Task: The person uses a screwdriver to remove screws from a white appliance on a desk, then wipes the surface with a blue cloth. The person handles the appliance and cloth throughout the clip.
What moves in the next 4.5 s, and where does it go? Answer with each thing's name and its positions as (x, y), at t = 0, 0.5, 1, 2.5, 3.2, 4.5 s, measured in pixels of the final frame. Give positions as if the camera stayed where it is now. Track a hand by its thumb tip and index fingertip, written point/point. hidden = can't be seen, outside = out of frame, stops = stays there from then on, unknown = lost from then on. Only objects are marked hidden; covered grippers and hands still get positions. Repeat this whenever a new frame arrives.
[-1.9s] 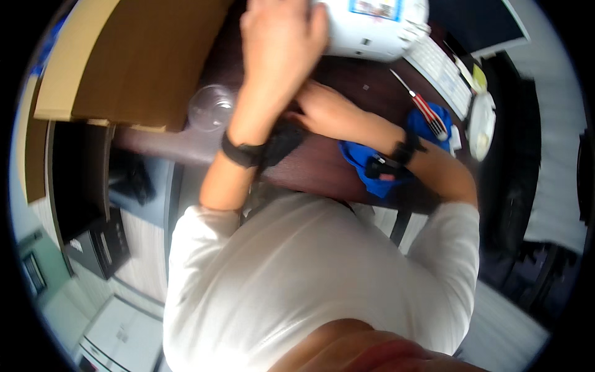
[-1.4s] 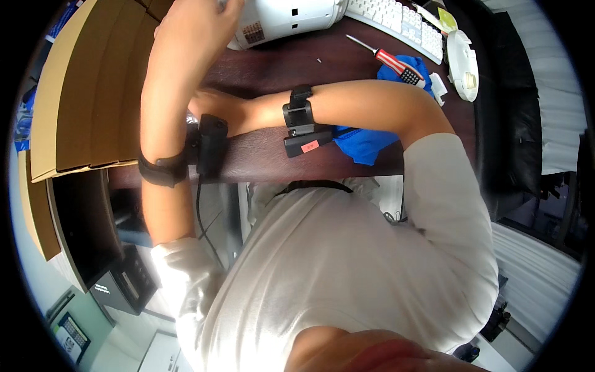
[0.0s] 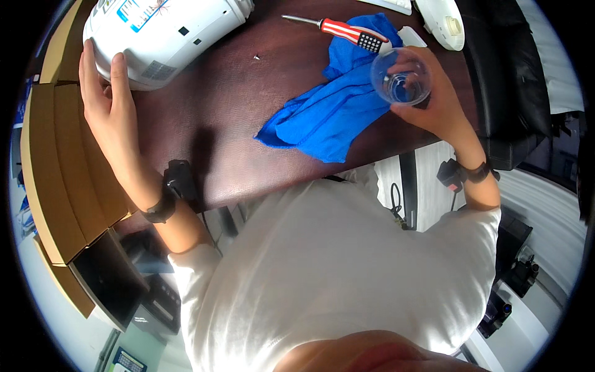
white rice cooker: (163, 35) (156, 24) (192, 51) stops
clear plastic cup: (402, 79) (420, 70) (434, 57) (468, 78) (474, 89) (391, 50)
blue cloth: (327, 107) (327, 107) (327, 107) (454, 56) (377, 90) (362, 106)
left hand: (120, 54)/(97, 42) (122, 55)/(92, 46) (250, 49)/(277, 26) unknown
right hand: (392, 108)/(397, 52) (409, 98)/(417, 46) (425, 67)/(436, 35) (464, 89)/(476, 60) (466, 103)/(482, 73) (391, 70)/(395, 27)

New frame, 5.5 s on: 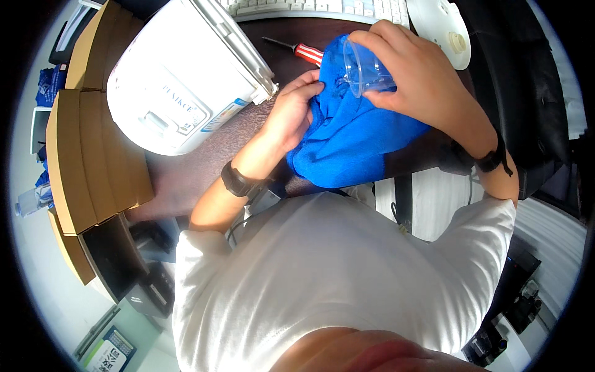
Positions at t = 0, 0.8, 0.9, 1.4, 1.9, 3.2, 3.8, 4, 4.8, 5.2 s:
clear plastic cup: (367, 68) (372, 92) (351, 103) (178, 192) (144, 215) hidden hidden hidden (157, 232) (157, 232)
blue cloth: (351, 130) (361, 112) (361, 112) (361, 112) (361, 112) (361, 112) (359, 110) (363, 115) (371, 126) (409, 125)
left hand: (323, 81)/(336, 74) (353, 147)/(323, 73) (350, 153)/(317, 74) (197, 205)/(155, 171) (152, 219)/(130, 219) (158, 226)/(151, 234) (138, 258)/(134, 254) (232, 179)/(223, 155) (394, 68)/(388, 77) (361, 73)/(369, 57)
right hand: (375, 87)/(358, 41) (368, 122)/(375, 63) (347, 140)/(357, 74) (384, 60)/(392, 34) (369, 42)/(365, 17) (375, 24)/(364, 6) (383, 39)/(392, 39) (411, 51)/(423, 58) (409, 104)/(401, 104) (485, 96)/(471, 93)

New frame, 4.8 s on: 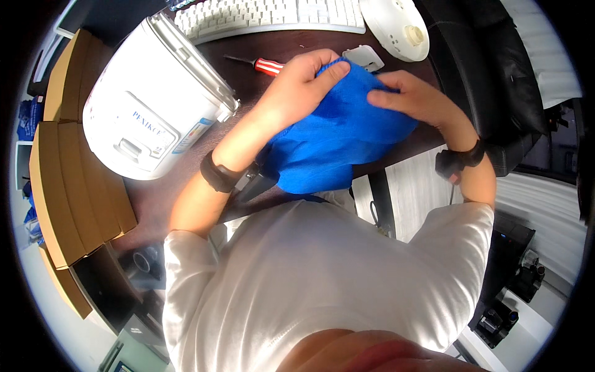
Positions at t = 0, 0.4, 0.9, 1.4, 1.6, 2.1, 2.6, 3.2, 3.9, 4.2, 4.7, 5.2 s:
blue cloth: (335, 128) (372, 122) (352, 111) (351, 120) (350, 120) (348, 112) (348, 117) (348, 117) (345, 114) (346, 115) (353, 115) (349, 125)
red and white screwdriver: (268, 66) (263, 66) (255, 74) (253, 79) (252, 78) (255, 79) (255, 79) (257, 79) (261, 83) stops
left hand: (348, 69)/(344, 78) (319, 78)/(325, 62) (302, 92)/(297, 86) (299, 98)/(295, 90) (299, 98)/(294, 90) (299, 101)/(294, 91) (298, 102)/(295, 91) (297, 103)/(294, 91) (324, 98)/(319, 88) (313, 78)/(306, 61) (311, 101)/(309, 77) (306, 106)/(306, 87)
right hand: (367, 101)/(362, 103) (445, 81)/(431, 81) (324, 18)/(319, 24) (286, 47)/(295, 39) (288, 50)/(299, 43) (303, 28)/(307, 22) (301, 71)/(296, 52) (306, 64)/(297, 51) (364, 58)/(347, 51) (358, 75)/(351, 69) (312, 29)/(320, 30) (297, 44)/(306, 40)

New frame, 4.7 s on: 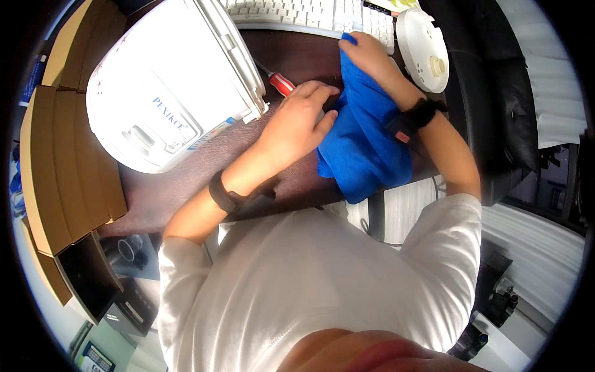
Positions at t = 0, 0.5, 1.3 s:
left hand: (333, 115)/(335, 91) (328, 119)/(331, 101) (306, 15)/outside
right hand: (341, 40)/(346, 41) (323, 52)/(331, 49) (331, 59)/(337, 50)

